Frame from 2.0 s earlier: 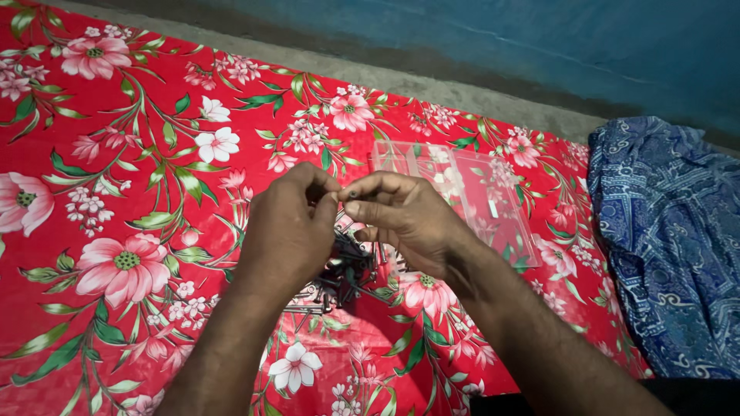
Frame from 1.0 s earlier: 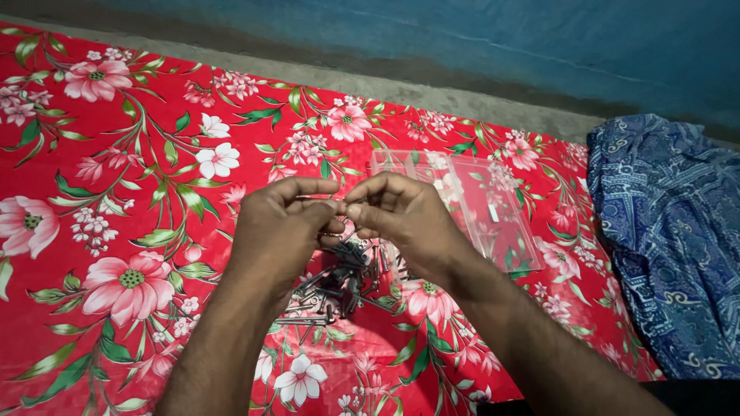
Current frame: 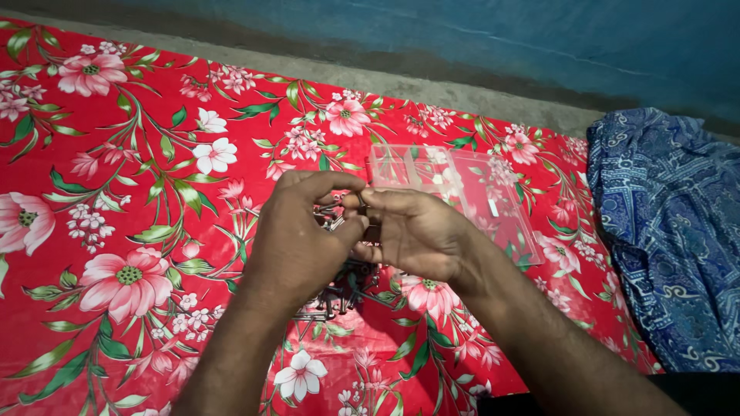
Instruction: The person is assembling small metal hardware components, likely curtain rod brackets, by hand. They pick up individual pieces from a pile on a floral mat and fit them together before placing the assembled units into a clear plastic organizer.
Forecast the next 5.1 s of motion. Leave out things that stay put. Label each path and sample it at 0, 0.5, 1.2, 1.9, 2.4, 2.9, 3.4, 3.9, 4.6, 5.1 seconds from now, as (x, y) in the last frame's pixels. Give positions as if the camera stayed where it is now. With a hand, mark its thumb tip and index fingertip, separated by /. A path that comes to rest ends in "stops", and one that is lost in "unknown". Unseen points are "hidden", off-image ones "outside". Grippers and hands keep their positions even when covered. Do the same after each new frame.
pile of metal bolts and nuts: (339, 289) (339, 289) (339, 289) (339, 289) (339, 289) (339, 289) (329, 253) (319, 254) (306, 254) (309, 281)
left hand: (355, 221)/(355, 183) (353, 207)/(353, 181) (336, 204)/(338, 194) (333, 204)/(335, 196) (312, 202)/(317, 195) (285, 199)/(292, 196) (277, 202)/(286, 195) (254, 208)/(263, 191) (256, 209)/(269, 189) (250, 202)/(271, 182)
right hand: (368, 190)/(349, 203) (367, 187)/(351, 201) (427, 231)/(426, 230) (417, 212)/(415, 214) (372, 247)/(366, 245) (371, 295)/(357, 299) (376, 288)/(344, 264) (368, 250)/(352, 223) (379, 255)/(345, 235) (311, 258)/(273, 225)

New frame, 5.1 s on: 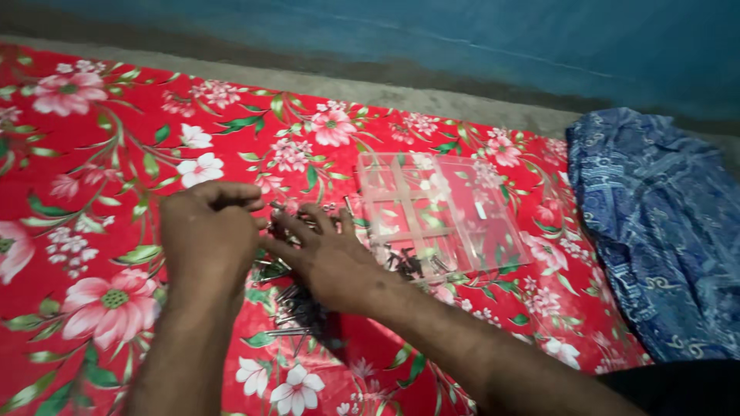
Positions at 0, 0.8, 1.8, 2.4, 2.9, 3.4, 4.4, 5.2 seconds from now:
pile of metal bolts and nuts: (295, 289) (324, 281) stops
short dark bolt: hidden hidden (312, 223) (320, 224) (323, 222) (324, 218) stops
left hand: (236, 214)/(257, 193) (245, 206)/(263, 192) (299, 213)/(305, 205) (326, 234)/(314, 207) (326, 238)/(315, 206) (322, 234)/(320, 209) (314, 220)/(323, 218) (323, 229)/(323, 221)
right hand: (301, 267)/(261, 236) (271, 243)/(265, 234) (328, 238)/(316, 223) (330, 219)/(325, 198) (336, 220)/(328, 214) (333, 225)/(329, 221) (334, 231)/(334, 221) (340, 224)/(338, 213)

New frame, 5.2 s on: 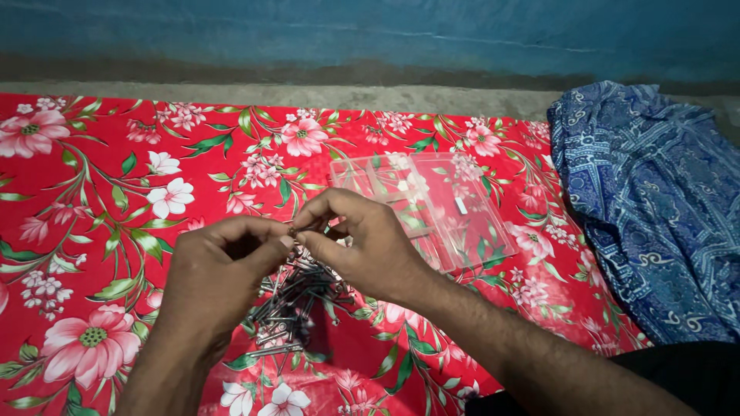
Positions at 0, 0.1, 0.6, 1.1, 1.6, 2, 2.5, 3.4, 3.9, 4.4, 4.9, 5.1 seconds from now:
pile of metal bolts and nuts: (291, 298) (291, 298) (291, 298) (291, 298) (291, 298) (291, 298) (291, 298) (291, 298) (263, 280) (263, 285) (268, 285) (274, 282)
short dark bolt: (293, 233) (296, 234) (308, 229) (306, 229) hidden hidden hidden hidden hidden hidden hidden hidden
small metal nut: (290, 236) (294, 235) (309, 236) (307, 236) hidden hidden hidden hidden hidden hidden hidden hidden
left hand: (289, 244)/(289, 235) (289, 243)/(289, 233) (304, 254)/(301, 217) (304, 250)/(299, 217) (269, 234)/(272, 203) (255, 223)/(258, 208) (249, 220)/(255, 211) (202, 207)/(214, 195) stops
right hand: (301, 238)/(300, 226) (305, 238)/(305, 225) (318, 226)/(307, 237) (315, 221)/(312, 232) (347, 239)/(351, 237) (385, 254)/(402, 248) (395, 255)/(408, 247) (355, 298)/(344, 278) (326, 302)/(299, 236) (319, 282)/(283, 229) (335, 269)/(313, 261) (365, 249)/(348, 254)

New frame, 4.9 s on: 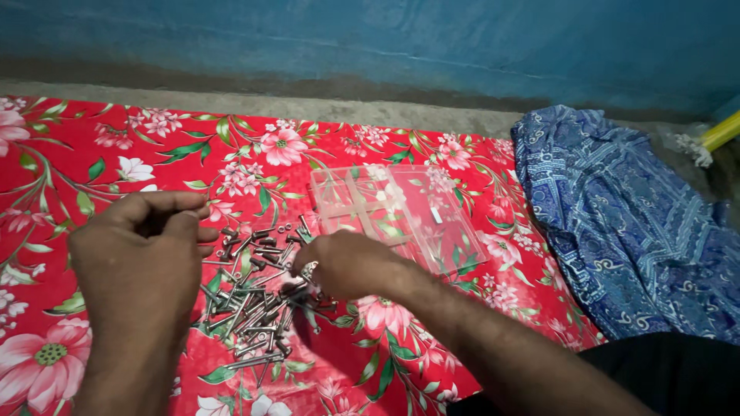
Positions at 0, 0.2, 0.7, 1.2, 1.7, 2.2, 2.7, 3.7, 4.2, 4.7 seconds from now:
pile of metal bolts and nuts: (259, 298) (264, 295) (260, 296) (252, 293) (251, 299) (254, 297) (253, 296) (266, 277) (272, 270) (257, 297)
left hand: (184, 212)/(199, 200) (184, 215)/(196, 205) (184, 219)/(196, 205) (184, 215)/(196, 202) (184, 218)/(196, 205) (185, 220)/(196, 207) (182, 217)/(192, 206) (175, 218)/(185, 207) stops
right hand: (318, 282)/(295, 275) (348, 262)/(330, 267) (350, 287)/(327, 293) (323, 307)/(270, 293) (314, 309)/(263, 305) (314, 320)/(264, 333) (309, 336)/(255, 333) (269, 372)/(240, 318) (229, 376)/(200, 343) (330, 261)/(297, 248)

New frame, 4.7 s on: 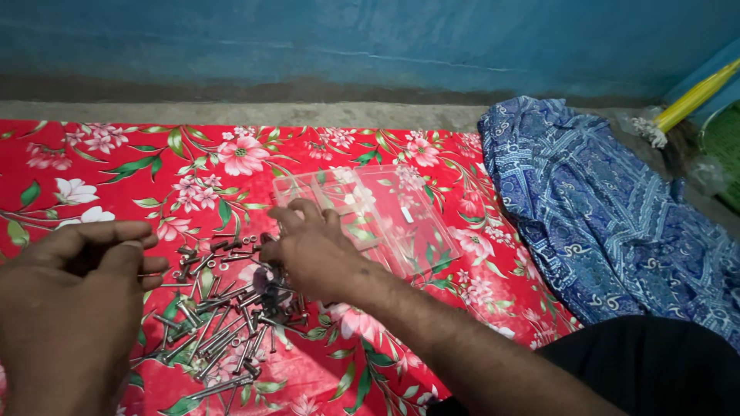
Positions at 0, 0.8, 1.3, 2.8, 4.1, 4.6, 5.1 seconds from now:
pile of metal bolts and nuts: (222, 318) (219, 319) (202, 325) (213, 358) stops
left hand: (128, 245)/(139, 234) (128, 241)/(137, 231) (126, 242)/(137, 233) (140, 243)/(148, 229) (245, 275)/(224, 243) (220, 259)/(219, 253) (225, 273)/(229, 257)
right hand: (300, 273)/(264, 262) (263, 270)/(245, 263) (210, 310)/(201, 306) (199, 305)/(198, 299) (242, 255)/(232, 263) (242, 262)/(236, 262) (235, 271)/(229, 265)

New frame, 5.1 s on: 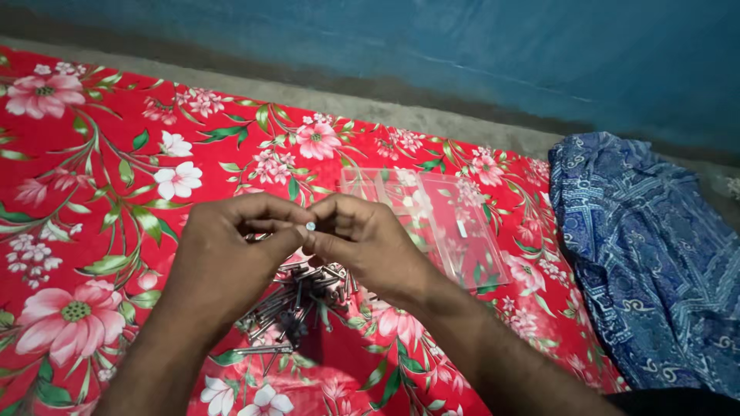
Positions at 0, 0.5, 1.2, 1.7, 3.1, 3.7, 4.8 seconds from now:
small metal nut: hidden hidden (299, 218) (305, 225) (302, 215) (320, 236) (321, 236)
left hand: (299, 235)/(304, 221) (309, 236)/(310, 221) (301, 227)/(299, 211) (312, 229)/(305, 220) (295, 217)/(299, 193) (313, 246)/(307, 202) (321, 246)/(318, 207)
right hand: (308, 235)/(302, 228) (308, 233)/(304, 225) (321, 222)/(318, 210) (318, 220)/(317, 209) (319, 222)/(312, 217) (329, 222)/(315, 230) (329, 221)/(317, 225)

